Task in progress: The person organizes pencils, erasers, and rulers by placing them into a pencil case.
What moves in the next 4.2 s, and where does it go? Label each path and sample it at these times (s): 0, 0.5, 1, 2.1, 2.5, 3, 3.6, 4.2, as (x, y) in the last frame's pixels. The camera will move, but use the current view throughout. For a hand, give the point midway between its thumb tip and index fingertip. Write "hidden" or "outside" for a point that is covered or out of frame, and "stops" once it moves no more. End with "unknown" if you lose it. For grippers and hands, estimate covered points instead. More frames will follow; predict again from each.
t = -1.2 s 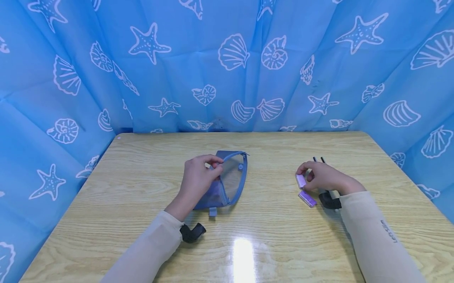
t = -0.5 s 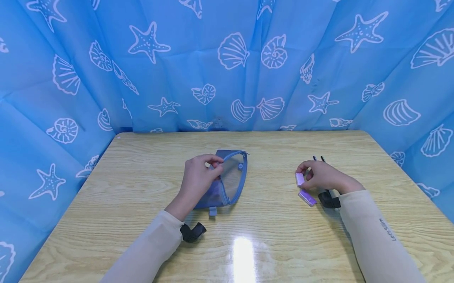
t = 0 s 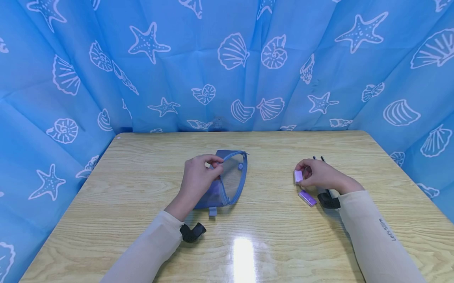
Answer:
pale pink eraser: (298, 176) (297, 171) (295, 169) (283, 170) (275, 171) (268, 169) (260, 169) (255, 171)
right hand: (302, 179) (301, 173) (298, 171) (287, 171) (279, 173) (272, 172) (264, 172) (259, 173)

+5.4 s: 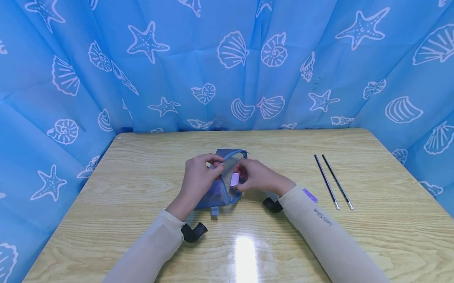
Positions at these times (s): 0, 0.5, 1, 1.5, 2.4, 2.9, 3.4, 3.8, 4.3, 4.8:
pale pink eraser: (235, 180) (229, 183) (227, 185) (224, 186) hidden hidden hidden hidden hidden hidden
right hand: (239, 181) (233, 186) (232, 188) (230, 188) (228, 187) (263, 173) (306, 185) (315, 197) (312, 199) (310, 198)

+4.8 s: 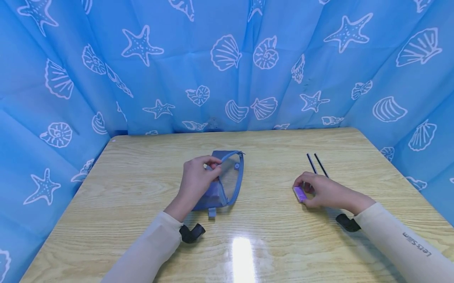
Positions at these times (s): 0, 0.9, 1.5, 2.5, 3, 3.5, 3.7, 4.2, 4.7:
purple eraser: (299, 194) (285, 185) (264, 171) (241, 173) (233, 177) (230, 184) (229, 186) stops
right hand: (302, 195) (287, 186) (267, 174) (245, 175) (236, 179) (234, 185) (233, 187) stops

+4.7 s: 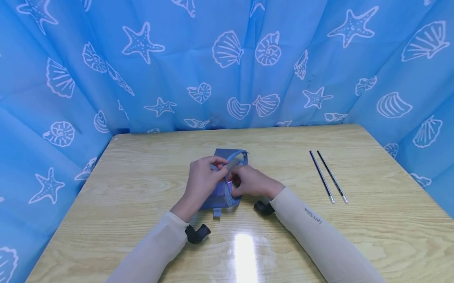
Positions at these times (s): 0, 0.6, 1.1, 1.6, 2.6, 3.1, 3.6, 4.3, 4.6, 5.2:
dark blue pencil: (321, 176) (321, 176) (321, 176) (321, 176) (318, 184) (315, 183) (313, 182) (309, 177) (306, 175) (302, 173)
right hand: (235, 188) (232, 187) (262, 162) unknown

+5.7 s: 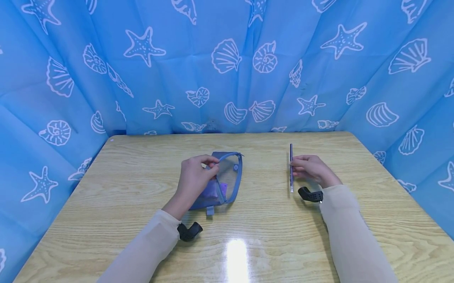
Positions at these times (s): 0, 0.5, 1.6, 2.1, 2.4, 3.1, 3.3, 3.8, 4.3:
dark blue pencil: (292, 167) (285, 168) (266, 173) (260, 175) (257, 176) (252, 181) (250, 184) (247, 185) (242, 182)
right hand: (296, 161) (289, 163) (270, 168) (264, 170) (261, 171) (255, 176) (253, 178) (250, 178) (244, 175)

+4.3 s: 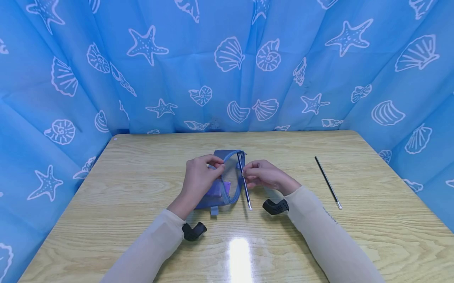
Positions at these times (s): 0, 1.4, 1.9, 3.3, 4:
dark blue pencil: (245, 181) (232, 180) (226, 183) hidden hidden
right hand: (247, 174) (237, 170) (230, 170) (226, 168) (249, 166)

